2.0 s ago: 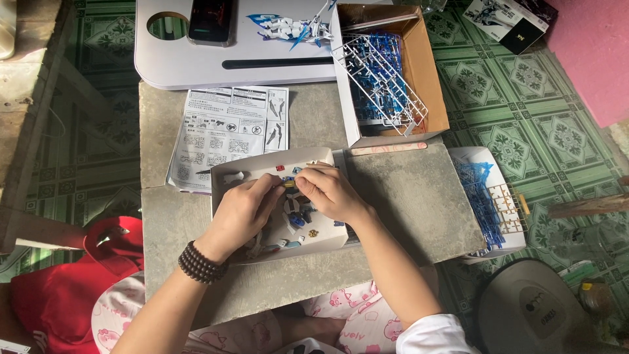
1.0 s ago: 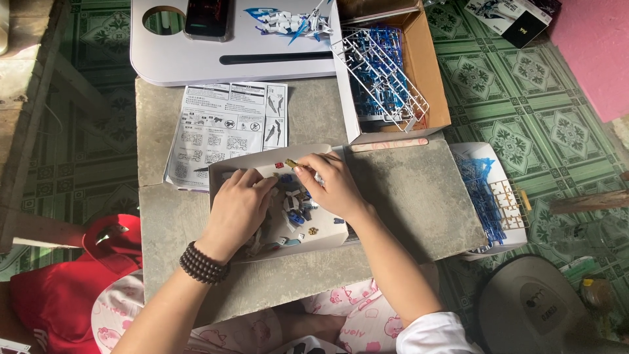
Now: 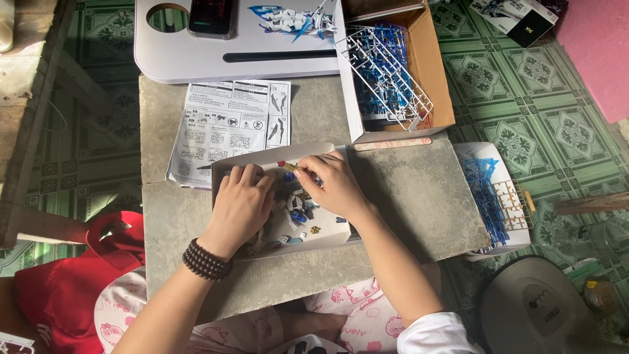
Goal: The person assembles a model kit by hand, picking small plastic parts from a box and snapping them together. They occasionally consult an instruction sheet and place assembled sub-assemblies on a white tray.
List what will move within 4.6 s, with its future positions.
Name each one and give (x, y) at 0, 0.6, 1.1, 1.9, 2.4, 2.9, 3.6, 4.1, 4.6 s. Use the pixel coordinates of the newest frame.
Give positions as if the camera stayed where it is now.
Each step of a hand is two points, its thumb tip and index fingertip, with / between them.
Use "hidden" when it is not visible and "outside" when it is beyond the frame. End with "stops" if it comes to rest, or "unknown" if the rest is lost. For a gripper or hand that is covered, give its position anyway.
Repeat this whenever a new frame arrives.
left hand: (269, 192)/(270, 181) (268, 200)/(272, 200) (261, 201)/(264, 212) (249, 187)/(252, 185) (243, 189)/(249, 201) (254, 188)/(251, 190) (269, 215)/(258, 202) (257, 187)/(254, 184) (262, 192)/(260, 193)

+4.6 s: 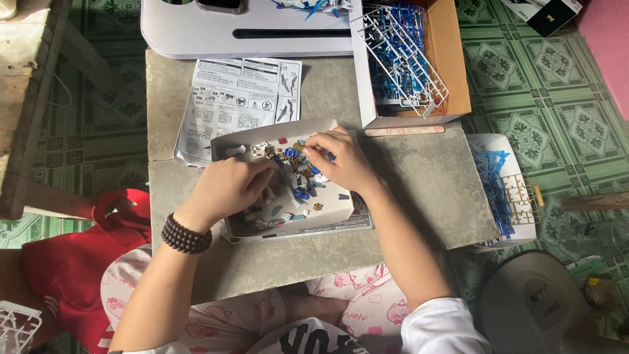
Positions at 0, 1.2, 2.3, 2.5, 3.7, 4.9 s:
left hand: (267, 173)/(265, 175) (267, 194)/(271, 190) (271, 191)/(275, 176) (269, 188)/(269, 173) (263, 173)/(261, 148) (235, 156)/(265, 131)

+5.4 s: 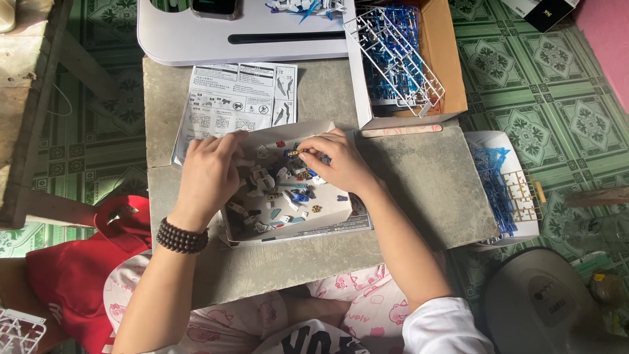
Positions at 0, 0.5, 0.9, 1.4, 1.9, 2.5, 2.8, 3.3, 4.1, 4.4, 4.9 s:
white model limb sub-assembly: hidden (252, 156) (267, 152) (289, 164) (292, 170) (291, 170) (291, 168) (294, 171) stops
left hand: (226, 154)/(247, 138) (242, 163)/(248, 153) (265, 161)/(275, 143) (279, 168)/(288, 146) (275, 173)/(287, 141) (282, 178)/(288, 146) (279, 176)/(288, 161) (283, 181)/(289, 165) (284, 185)/(285, 167) stops
right hand: (303, 156)/(296, 151) (302, 153)/(298, 153) (301, 155)/(298, 153) (298, 167)/(294, 151) (295, 170)/(290, 161) (294, 175)/(294, 168) (295, 171)/(293, 163) stops

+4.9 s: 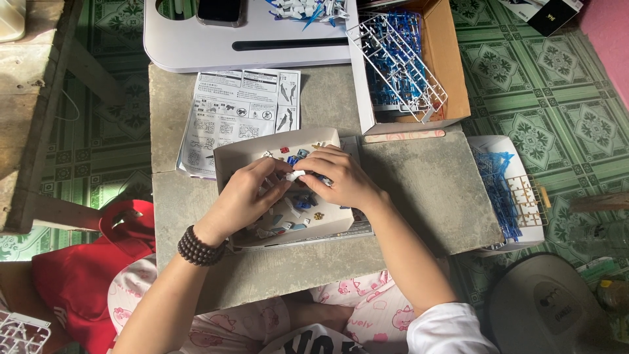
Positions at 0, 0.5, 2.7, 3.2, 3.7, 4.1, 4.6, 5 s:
white model limb sub-assembly: (295, 175) (293, 175) (286, 175) (288, 176) (288, 177) (285, 171) (269, 153) (268, 157)
left hand: (284, 187)/(286, 174) (282, 188)/(287, 172) (283, 186)/(282, 173) (284, 191)/(283, 176) (286, 190)/(284, 177) (280, 182)/(278, 172) (264, 161)/(262, 157) (264, 159)/(262, 159)

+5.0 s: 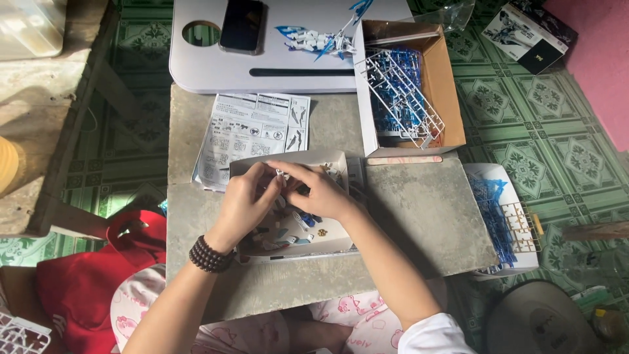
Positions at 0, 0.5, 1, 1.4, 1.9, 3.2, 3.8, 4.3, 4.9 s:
white model limb sub-assembly: (281, 176) (283, 172) (281, 173) (287, 160) (282, 178) (283, 173) (287, 172) (286, 169) (287, 174)
left hand: (278, 178)/(275, 178) (271, 173)/(278, 182) (282, 181)/(276, 169) (262, 171)/(261, 165) (252, 197)/(252, 191) (280, 174)/(282, 157) (281, 180)/(286, 158) (288, 181)/(289, 167) (288, 183)/(284, 170)
right hand: (286, 189)/(269, 161) (280, 184)/(271, 157) (288, 180)/(277, 163) (292, 163)/(288, 158) (289, 179)/(280, 176) (279, 185)/(276, 159) (282, 182)/(282, 155) (290, 175)/(285, 156) (289, 176)/(283, 171)

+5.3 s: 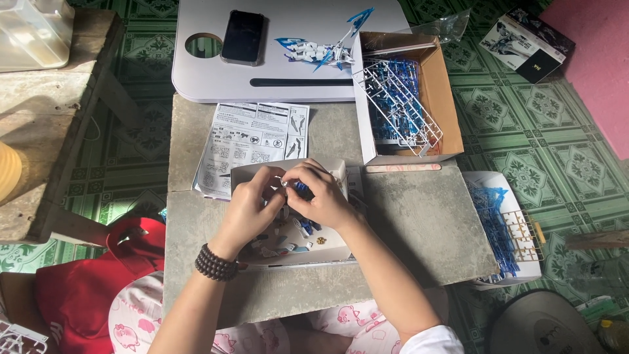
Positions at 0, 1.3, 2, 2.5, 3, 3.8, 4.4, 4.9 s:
left hand: (280, 194)/(282, 178) (275, 181)/(283, 167) (285, 182)/(289, 181) (269, 189)/(278, 174) (255, 180)/(261, 163) (247, 237)/(253, 216) (275, 222)/(281, 220) (277, 217)/(277, 207)
right hand: (289, 186)/(282, 180) (283, 185)/(280, 169) (286, 183)/(282, 162) (291, 182)/(293, 190) (284, 198)/(285, 205) (286, 191)/(290, 197) stops

